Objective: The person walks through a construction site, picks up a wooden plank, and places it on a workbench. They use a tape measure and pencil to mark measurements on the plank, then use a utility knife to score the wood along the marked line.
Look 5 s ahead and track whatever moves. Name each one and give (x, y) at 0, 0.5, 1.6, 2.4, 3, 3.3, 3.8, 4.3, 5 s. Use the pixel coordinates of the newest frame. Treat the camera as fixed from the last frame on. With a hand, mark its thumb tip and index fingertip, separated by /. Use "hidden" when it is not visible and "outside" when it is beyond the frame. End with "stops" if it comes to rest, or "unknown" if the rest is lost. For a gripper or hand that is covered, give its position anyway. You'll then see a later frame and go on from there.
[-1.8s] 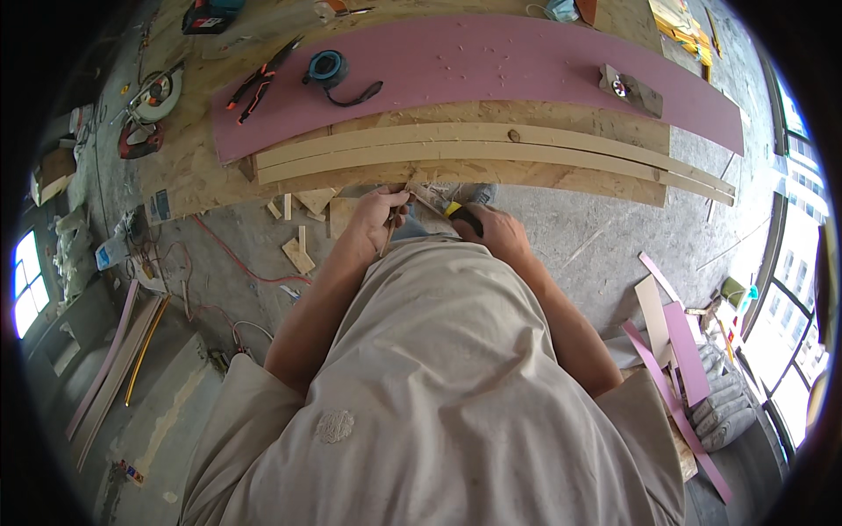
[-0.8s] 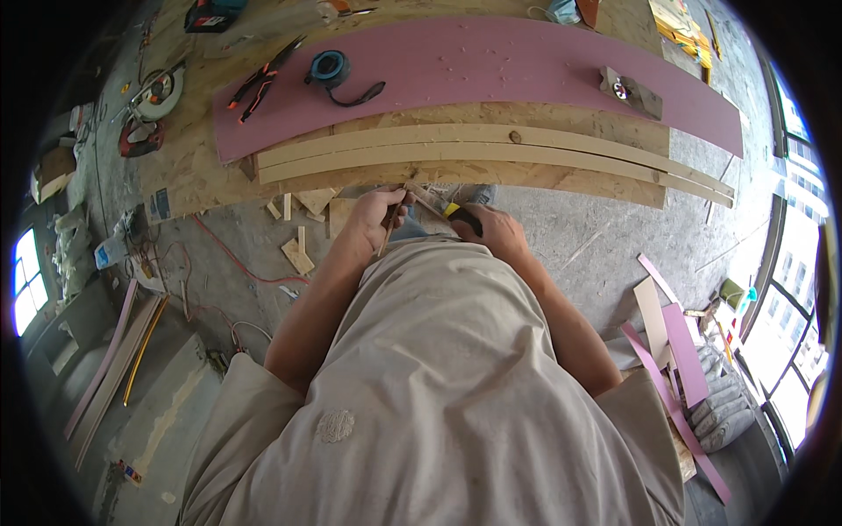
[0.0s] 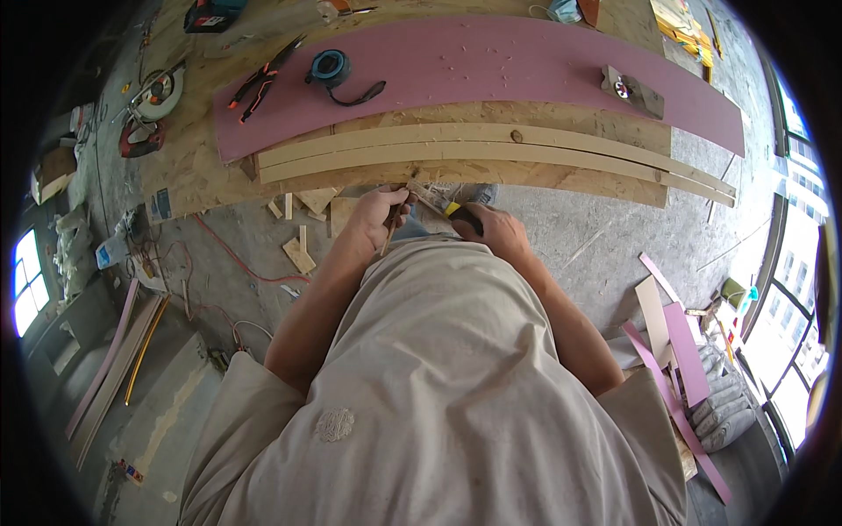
wooden pencil: (393, 221) (394, 220) (394, 213) (387, 221) (371, 205) (363, 211) (356, 204) (343, 186) hidden
yellow and black utility knife: (457, 212) (457, 210) (454, 210) (460, 207) (481, 151) (472, 145) (447, 160) (417, 19) (395, 10)
left hand: (404, 190)/(409, 190) (400, 188)/(407, 190) (398, 186)/(405, 187) (394, 193)/(399, 189) (372, 170)/(383, 158) (363, 182)/(374, 177) (354, 182)/(366, 177) (312, 161)/(321, 152) (373, 167)/(380, 162)
right hand: (458, 225)/(467, 210) (458, 225)/(467, 212) (457, 224)/(466, 211) (464, 219)/(470, 206) (483, 137)/(474, 166) (469, 122)/(461, 163) (431, 167)/(422, 161) (445, 24)/(449, 15) (490, 222)/(489, 217)

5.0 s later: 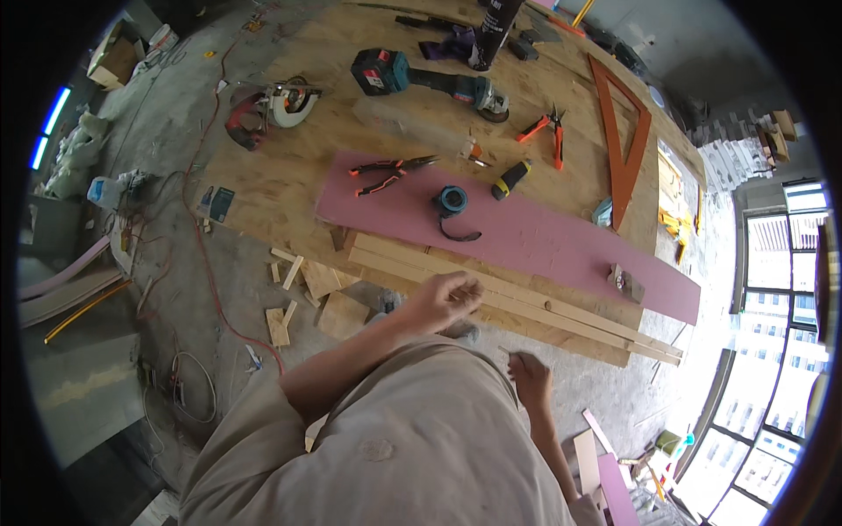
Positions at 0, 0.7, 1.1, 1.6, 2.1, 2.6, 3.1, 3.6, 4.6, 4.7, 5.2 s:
blue and black tape measure: (451, 200) (451, 200) (458, 201) (464, 253) (448, 278) (487, 291) (471, 301) (451, 342) (420, 327) (416, 326) (363, 294)
left hand: (478, 299)/(478, 296) (446, 252)/(442, 250) (462, 219)/(466, 185) (460, 225)/(473, 246) (460, 292)/(440, 243) (412, 361)/(409, 355) (425, 358)/(417, 346) (427, 343)/(401, 303) (400, 334)/(394, 296) (366, 280)/(358, 261) (253, 122)/(243, 114)
right hand: (514, 360)/(511, 356) (460, 444)/(458, 440) (454, 440)/(454, 438) (487, 252)/(487, 232) (492, 258)/(451, 258) (512, 271)/(481, 265) (483, 274)/(458, 266) (440, 345)/(430, 312) (421, 336)/(410, 315) (426, 325)/(421, 303) (512, 358)/(508, 358)

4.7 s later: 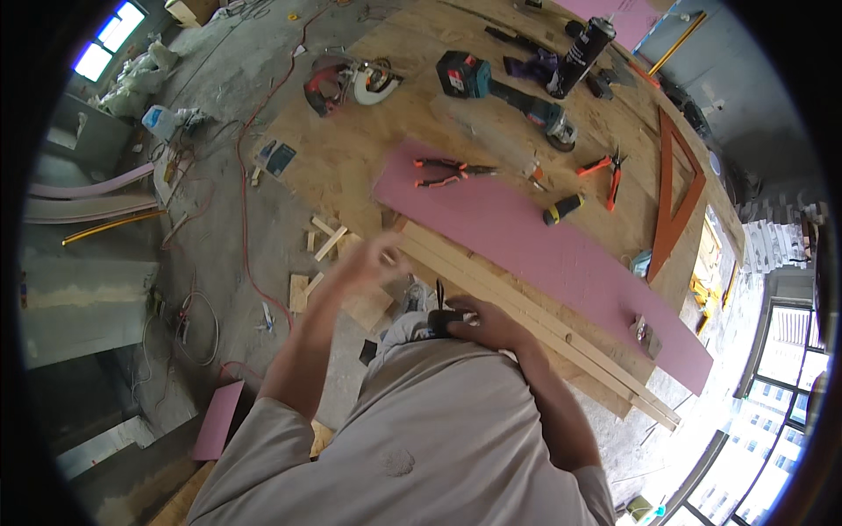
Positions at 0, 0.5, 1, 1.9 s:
blue and black tape measure: (447, 321) (406, 277) stops
red and silver circular saw: (351, 84) (350, 88) (269, 105) (363, 363)
left hand: (405, 269)/(401, 248) (328, 91)/(319, 82) (249, 112)/(236, 111) (351, 374)/(351, 374)
right hand: (451, 327)/(451, 305) (522, 381)/(517, 380) (494, 388)/(490, 389) (432, 428)/(425, 425)

